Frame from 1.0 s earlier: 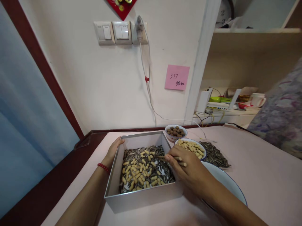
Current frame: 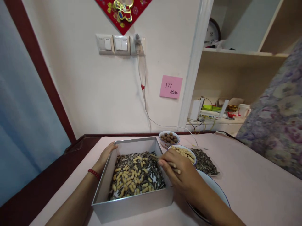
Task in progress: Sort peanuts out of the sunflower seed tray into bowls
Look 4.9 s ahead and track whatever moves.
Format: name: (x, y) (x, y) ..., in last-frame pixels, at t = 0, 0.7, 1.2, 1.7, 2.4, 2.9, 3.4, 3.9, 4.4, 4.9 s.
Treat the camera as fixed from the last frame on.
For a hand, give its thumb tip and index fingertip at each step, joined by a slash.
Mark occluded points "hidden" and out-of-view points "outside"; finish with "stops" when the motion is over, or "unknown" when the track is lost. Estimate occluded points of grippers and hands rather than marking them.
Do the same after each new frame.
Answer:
pair of wooden chopsticks: (163, 162) (164, 166) (242, 147) (168, 167) (161, 169) (190, 163) (224, 146) (166, 167) (162, 168) (162, 168)
right hand: (160, 160)/(160, 168) (163, 162)/(169, 174) (238, 141)/(232, 147) (168, 164)/(167, 174) (158, 163)/(164, 176) (186, 160)/(184, 171) (219, 138)/(218, 144) (161, 161)/(166, 174) (158, 161)/(164, 175) (159, 161)/(166, 175)

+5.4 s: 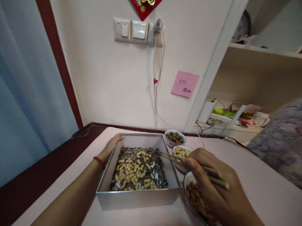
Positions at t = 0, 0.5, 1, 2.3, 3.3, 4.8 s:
pair of wooden chopsticks: (190, 165) (256, 156) (179, 165) (173, 166) (213, 162) (161, 175)
right hand: (189, 161)/(190, 175) (253, 145)/(249, 155) (177, 159)/(178, 173) (172, 158)/(178, 174) (211, 158)/(204, 165) (158, 176)/(153, 180)

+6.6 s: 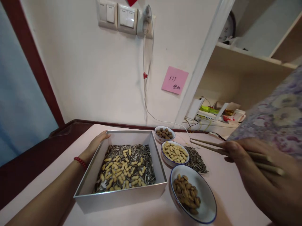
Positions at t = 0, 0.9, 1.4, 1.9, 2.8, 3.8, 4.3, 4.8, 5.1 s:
pair of wooden chopsticks: (230, 152) (154, 167) (155, 167) (150, 168) hidden (158, 165) (161, 163) (246, 154) (236, 154)
right hand: (231, 147)/(224, 151) (153, 162)/(155, 175) (155, 163)/(157, 177) (150, 162)/(154, 178) unknown

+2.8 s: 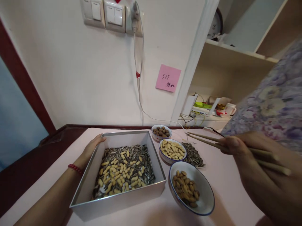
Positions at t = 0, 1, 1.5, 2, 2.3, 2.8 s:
pair of wooden chopsticks: hidden (156, 165) (158, 163) (237, 146) (229, 147) (159, 162)

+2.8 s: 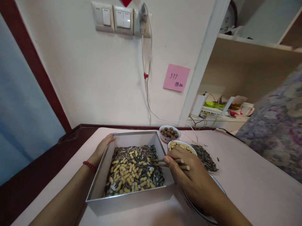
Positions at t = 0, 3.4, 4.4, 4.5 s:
pair of wooden chopsticks: (169, 163) (242, 139) (162, 165) (162, 165)
right hand: (166, 157)/(170, 170) (248, 125)/(240, 135) (160, 159)/(166, 174) (160, 159)/(166, 174)

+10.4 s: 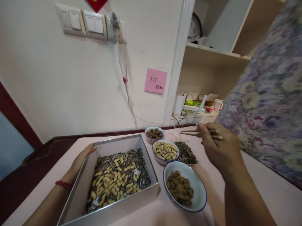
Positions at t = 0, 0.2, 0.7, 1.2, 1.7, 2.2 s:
pair of wooden chopsticks: (201, 133) (198, 132) (163, 156) (148, 175) (144, 174) (146, 172)
right hand: (200, 125)/(198, 132) (198, 124)/(195, 132) (160, 152)/(162, 164) (144, 169)/(151, 184) (140, 167)/(146, 181) (143, 164)/(153, 180)

